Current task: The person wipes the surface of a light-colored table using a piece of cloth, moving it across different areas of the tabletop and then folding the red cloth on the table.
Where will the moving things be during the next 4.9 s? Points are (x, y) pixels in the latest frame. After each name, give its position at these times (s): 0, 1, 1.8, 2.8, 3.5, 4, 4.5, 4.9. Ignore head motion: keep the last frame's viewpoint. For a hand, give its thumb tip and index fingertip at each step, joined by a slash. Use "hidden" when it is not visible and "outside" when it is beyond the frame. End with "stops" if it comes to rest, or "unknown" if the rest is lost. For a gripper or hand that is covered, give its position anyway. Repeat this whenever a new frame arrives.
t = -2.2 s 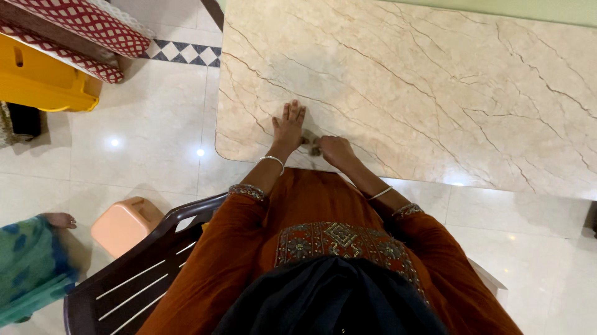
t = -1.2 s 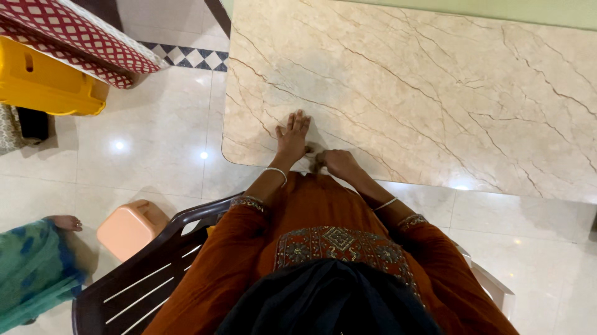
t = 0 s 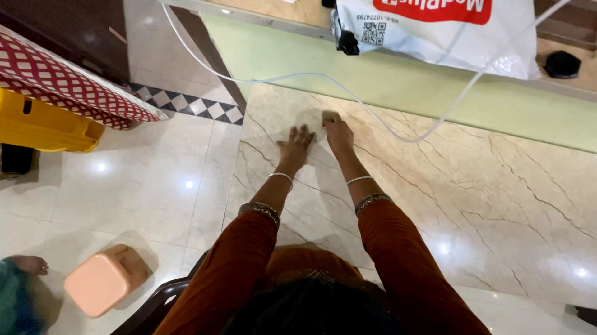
small olive-brown wiping cloth: (329, 117) (322, 139) (317, 171) (315, 201) (337, 100) (305, 81) (323, 109) (299, 143)
left hand: (302, 149)/(312, 132) (308, 165)/(313, 131) (303, 163)/(315, 139) (301, 183)/(310, 156) (304, 159)/(308, 127) (294, 143)/(286, 115) (286, 134)/(283, 117) (283, 138)/(284, 118)
right hand: (328, 127)/(323, 126) (322, 149)/(319, 145) (322, 179)/(323, 168) (323, 204)/(319, 200) (338, 107)/(338, 97) (304, 86)/(299, 81) (329, 109)/(332, 108) (310, 143)/(312, 146)

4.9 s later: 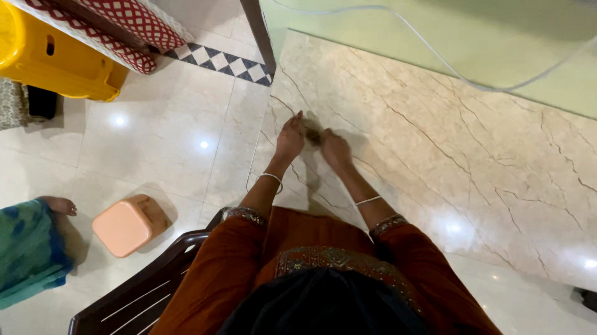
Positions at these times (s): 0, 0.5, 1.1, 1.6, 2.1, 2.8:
small olive-brown wiping cloth: (314, 137) (328, 167) (354, 189) (382, 208) (392, 212) (403, 204)
left hand: (299, 132)/(300, 110) (308, 156)/(315, 133) (324, 186)/(330, 161) (333, 202)/(341, 169) (354, 212)/(375, 193) (363, 207)/(383, 187)
right hand: (326, 138)/(328, 140) (340, 169)/(340, 167) (362, 191)/(368, 189) (392, 208)/(395, 211) (400, 213)/(404, 218) (416, 208)/(417, 211)

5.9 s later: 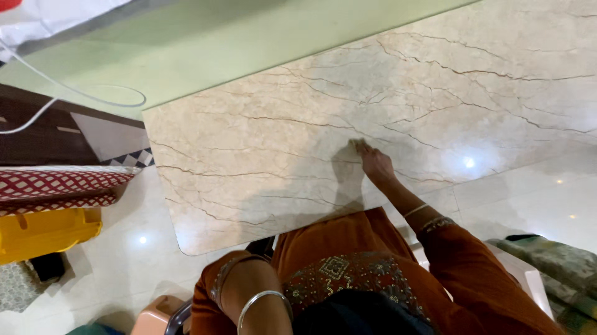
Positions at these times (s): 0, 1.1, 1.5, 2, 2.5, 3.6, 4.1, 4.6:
small olive-brown wiping cloth: (356, 145) (352, 155) (348, 131) (362, 111) (378, 112) (373, 139) (350, 174) (383, 155)
left hand: outside (335, 165)/(335, 138) (340, 176)/(332, 137) (338, 177)/(332, 138) (344, 179)/(335, 141) (349, 197)/(332, 165) (350, 197)/(332, 170) (352, 202)/(330, 178)
right hand: (367, 156)/(359, 146) (359, 167)/(351, 156) (354, 141)/(349, 134) (373, 122)/(366, 117) (385, 119)/(384, 120) (379, 136)/(379, 134) (358, 173)/(360, 170) (389, 152)/(393, 149)

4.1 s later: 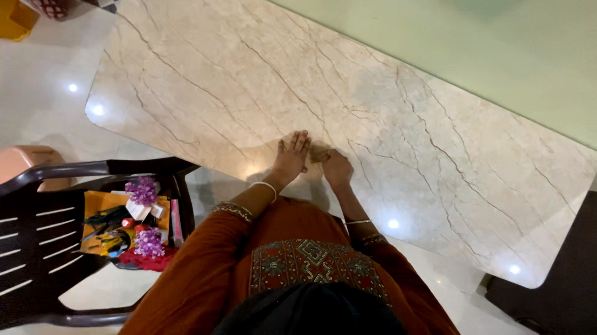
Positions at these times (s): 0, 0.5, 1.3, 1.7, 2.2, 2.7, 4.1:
small olive-brown wiping cloth: (319, 153) (355, 157) (304, 167) (316, 161) (299, 156) (263, 152) (243, 151)
left hand: (305, 170)/(309, 137) (304, 176)/(302, 142) (290, 167)/(287, 143) (283, 166)/(286, 142) (276, 167)/(268, 139) (239, 154)/(218, 154) (242, 150)/(239, 144)
right hand: (326, 156)/(328, 156) (362, 158)/(365, 159) (307, 166)/(311, 165) (319, 158)/(324, 159) (304, 151)/(307, 150) (269, 153)/(266, 151) (254, 149)/(246, 150)

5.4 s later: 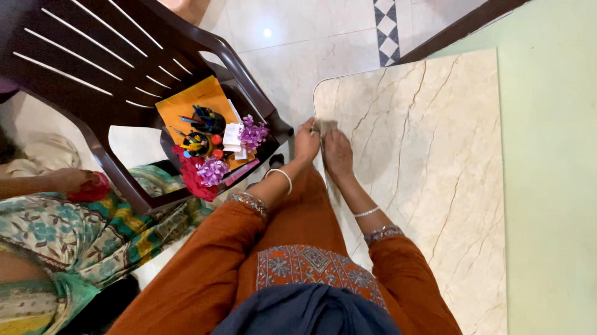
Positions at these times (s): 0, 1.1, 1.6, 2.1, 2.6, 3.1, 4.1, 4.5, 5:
small olive-brown wiping cloth: (327, 127) (330, 110) (384, 93) (397, 100) (411, 109) (437, 119) (447, 118) (463, 122) (448, 117)
left hand: (314, 133)/(312, 118) (326, 137)/(328, 118) (338, 143)/(340, 128) (342, 140)/(352, 122) (344, 146)/(360, 125) (356, 154)/(365, 130) (386, 174)/(403, 128) (389, 163)/(412, 124) (393, 168)/(416, 123)
right hand: (325, 141)/(328, 135) (333, 120)/(335, 118) (390, 94)/(396, 83) (406, 100)/(403, 94) (418, 105)/(415, 101) (448, 118)/(443, 113) (457, 126)/(453, 118) (476, 130)/(473, 120) (450, 124)/(447, 117)

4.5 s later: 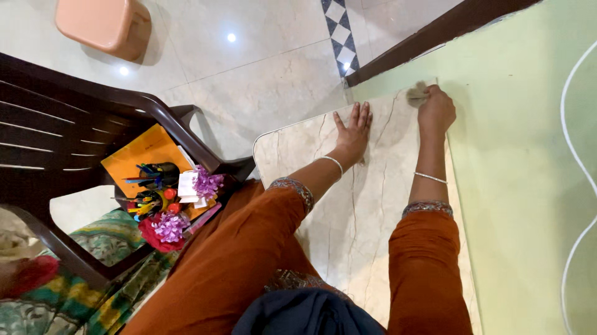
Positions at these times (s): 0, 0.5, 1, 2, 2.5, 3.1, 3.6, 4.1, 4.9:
small olive-brown wiping cloth: (418, 95) (400, 95) (318, 127) (300, 159) (319, 150) (289, 151) (284, 150) (289, 122) (313, 134)
left hand: (361, 155)/(369, 112) (366, 160)/(373, 110) (318, 174)/(319, 138) (296, 176)/(290, 155) (292, 180)/(285, 158) (294, 190)/(281, 162) (292, 191)/(284, 163) (287, 184)/(284, 154) (302, 168)/(303, 145)
right hand: (433, 99)/(427, 91) (404, 102)/(400, 96) (330, 134)/(329, 125) (314, 162)/(312, 153) (329, 151)/(329, 145) (293, 163)/(286, 159) (286, 160)/(284, 155) (292, 134)/(288, 129) (315, 148)/(310, 141)

